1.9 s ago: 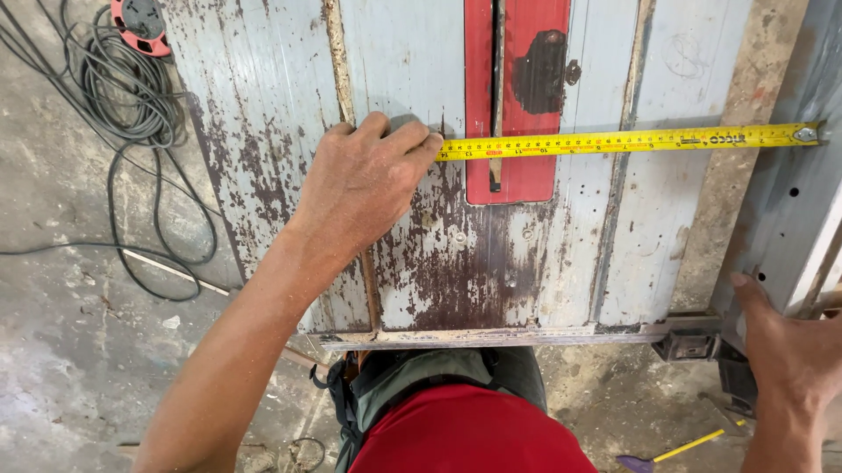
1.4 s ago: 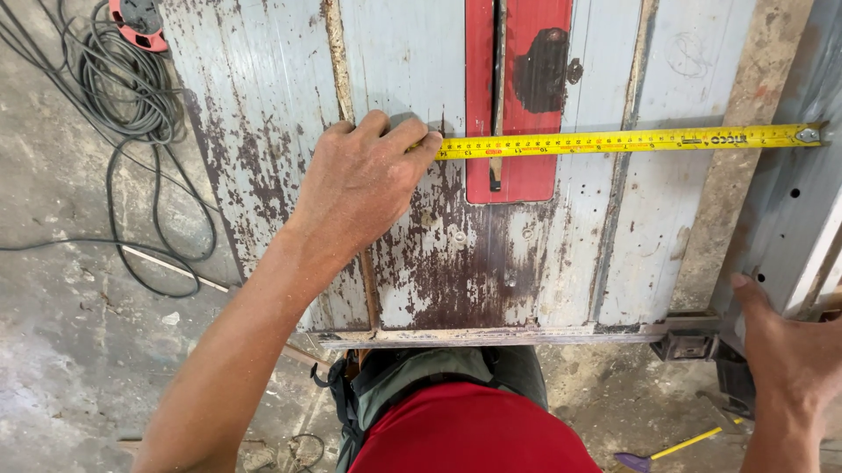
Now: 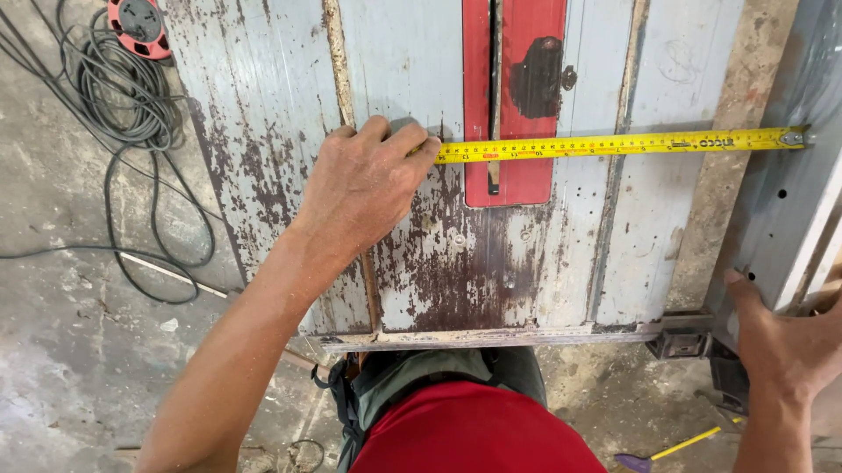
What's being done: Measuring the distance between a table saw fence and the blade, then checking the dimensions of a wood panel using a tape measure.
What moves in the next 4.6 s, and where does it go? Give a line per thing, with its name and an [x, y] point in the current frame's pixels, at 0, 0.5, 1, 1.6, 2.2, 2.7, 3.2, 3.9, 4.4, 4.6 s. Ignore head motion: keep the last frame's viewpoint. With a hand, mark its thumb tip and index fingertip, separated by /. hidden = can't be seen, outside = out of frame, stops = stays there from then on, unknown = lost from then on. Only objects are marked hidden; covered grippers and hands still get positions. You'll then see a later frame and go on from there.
yellow and black tape measure: [576, 146] [577, 147] [586, 141] [600, 36] [602, 36] [623, 17] outside outside outside outside
metal table saw fence with wooden strip: [797, 191] [798, 191] [829, 130] [810, 178] [815, 192] outside outside [839, 39] [841, 37] [836, 47]
left hand: [412, 158]/[425, 144] [411, 160]/[426, 146] [398, 155]/[419, 132] [417, 56]/[433, 48] [424, 48]/[435, 42] [428, 37]/[442, 31] outside outside outside outside
right hand: [740, 293]/[803, 293] [743, 297]/[812, 294] [747, 295]/[831, 299] [746, 312]/[799, 305] [752, 320]/[806, 317] [758, 307]/[841, 301] [755, 279]/outside [748, 281]/outside stops

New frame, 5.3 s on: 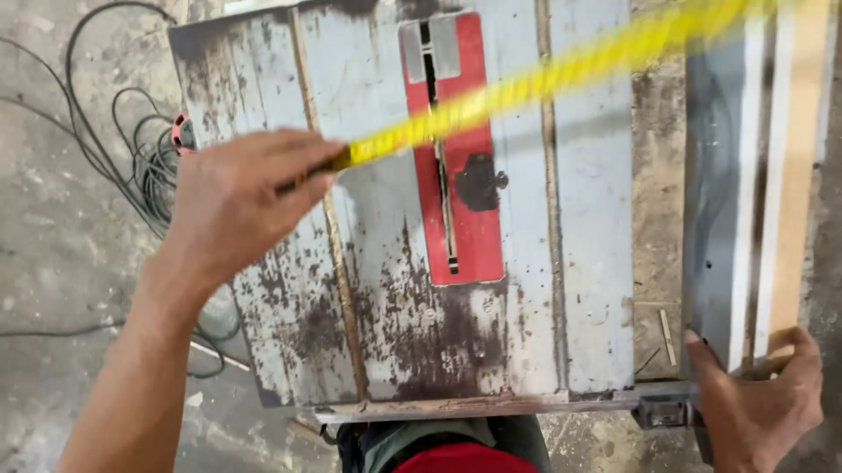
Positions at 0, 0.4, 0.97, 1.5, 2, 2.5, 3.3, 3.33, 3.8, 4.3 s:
yellow and black tape measure: [474, 108] [493, 232] [495, 251] [502, 230] stops
metal table saw fence with wooden strip: [753, 177] [741, 207] [728, 224] [733, 230] [731, 235] [729, 237] [733, 244] [733, 245] [732, 251] [734, 253]
left hand: [331, 177]/[333, 151] [358, 247]/[369, 229] [361, 262]/[380, 241] [368, 239]/[385, 223] stops
right hand: [698, 344]/[786, 340] [701, 347]/[766, 345] [697, 346]/[752, 341] [707, 353]/[759, 355] [704, 351]/[755, 353] [698, 335]/[757, 348] [703, 344]/[752, 358] [704, 345]/[751, 357] [698, 343]/[749, 358] [704, 354]/[742, 361]

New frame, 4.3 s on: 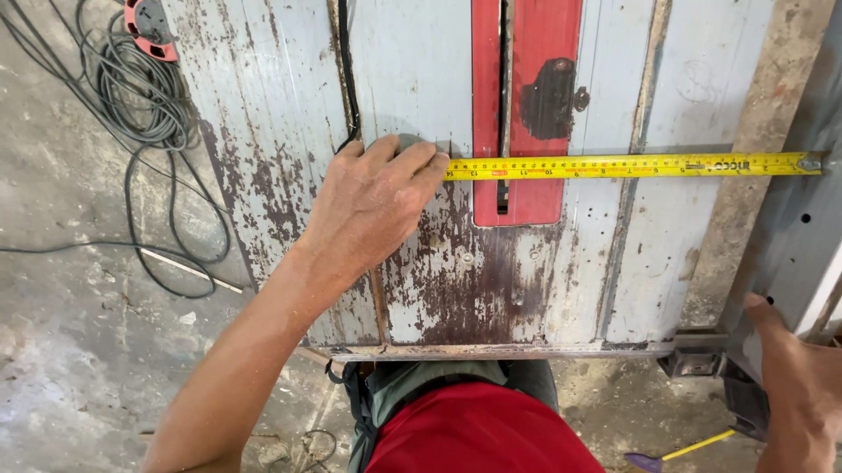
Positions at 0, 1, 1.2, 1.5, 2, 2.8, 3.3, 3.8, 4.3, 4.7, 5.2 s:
yellow and black tape measure: [585, 167] [586, 165] [596, 139] [607, 57] [596, 55] [612, 54] [339, 209] [385, 240] [390, 236] [408, 266] [388, 262]
metal table saw fence with wooden strip: [814, 204] [829, 146] [833, 155] [825, 170] [815, 198] outside outside outside outside outside outside
left hand: [418, 178]/[434, 155] [412, 172]/[430, 152] [406, 144]/[422, 130] [415, 72]/[433, 57] [421, 62]/[437, 54] [416, 72]/[440, 54] [394, 222]/[324, 76] [428, 261]/[375, 173] [423, 243]/[359, 180] [445, 212]/[392, 168] outside
right hand: [758, 311]/[797, 320] [755, 301]/[825, 311] [758, 301]/[841, 309] [758, 308]/[812, 320] [759, 310]/[818, 314] [762, 301]/outside [764, 266]/outside [789, 251]/outside [783, 254]/outside [776, 260]/outside [773, 266]/outside

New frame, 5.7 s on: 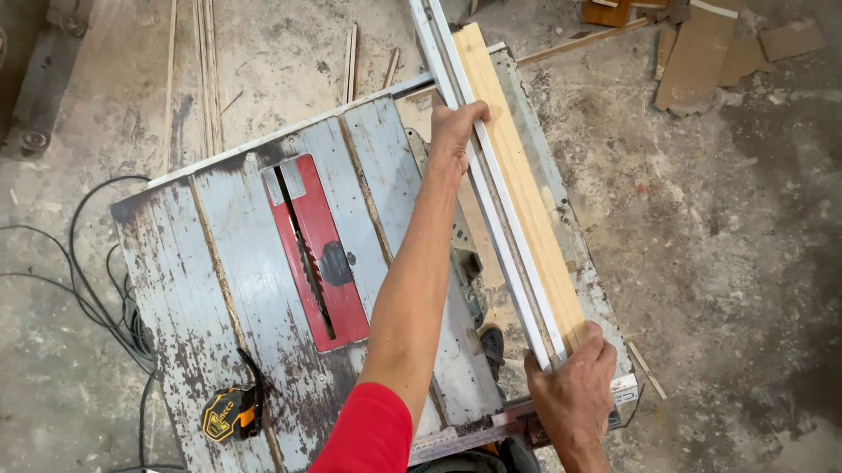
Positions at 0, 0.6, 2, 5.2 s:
metal table saw fence with wooden strip: [500, 197] [502, 204] [501, 32] [573, 333]
left hand: [485, 115]/[463, 87] [491, 120]/[465, 80] [512, 105]/[454, 86] unknown
right hand: [529, 357]/[595, 328] [532, 355]/[596, 326] [362, 10]/[388, 28] [613, 427]/[615, 428]

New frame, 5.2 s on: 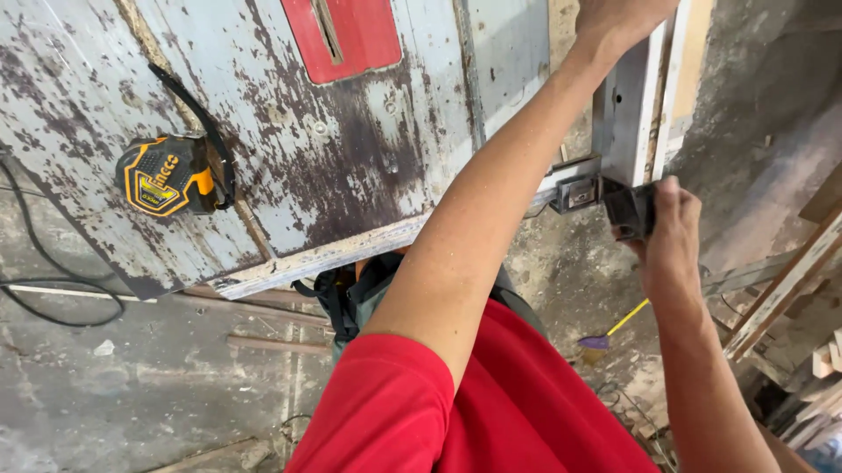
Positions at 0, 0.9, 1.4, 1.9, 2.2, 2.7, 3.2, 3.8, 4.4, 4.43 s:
yellow and black tape measure: [168, 176] [168, 176] [168, 176] [178, 183] [221, 240] [233, 247] [257, 191] [262, 36] outside outside
metal table saw fence with wooden strip: [647, 85] [622, 45] [624, 11] outside stops
right hand: [681, 184]/[660, 191] [644, 163]/[623, 138] [688, 177]/[619, 175] [572, 183]/[561, 167] [267, 221]/[269, 193] [283, 221]/[279, 183] [299, 227]/[300, 167] outside outside outside

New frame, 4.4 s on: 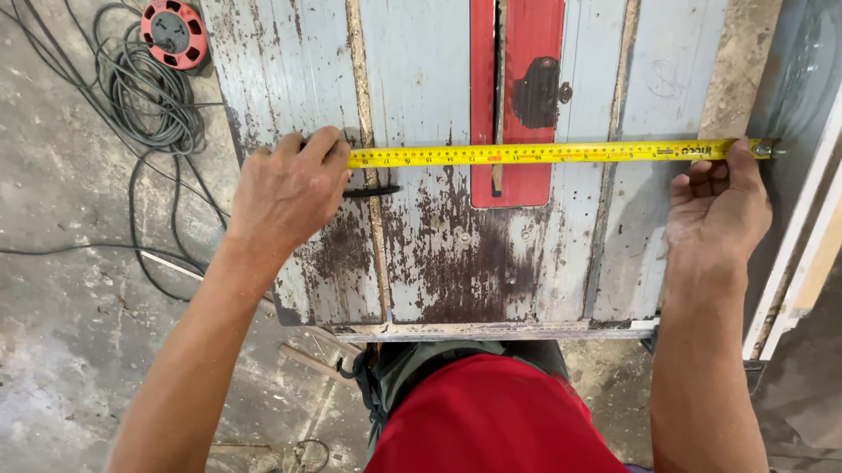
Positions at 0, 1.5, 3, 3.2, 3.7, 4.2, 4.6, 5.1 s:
yellow and black tape measure: [513, 154] [514, 143] [533, 47] [534, 45] [538, 42] [536, 42] [534, 39] [542, 34]
left hand: [343, 169]/[333, 153] [346, 164]/[333, 141] [346, 69]/[327, 61] [346, 67]/[327, 60] [349, 65]/[328, 59] stops
right hand: [749, 144]/[732, 148] [735, 136]/[719, 139] [749, 40]/[727, 45] [748, 39]/[724, 43] [751, 32]/[726, 37] [748, 55]/[721, 59] outside/[795, 358] [793, 386]/[745, 348]

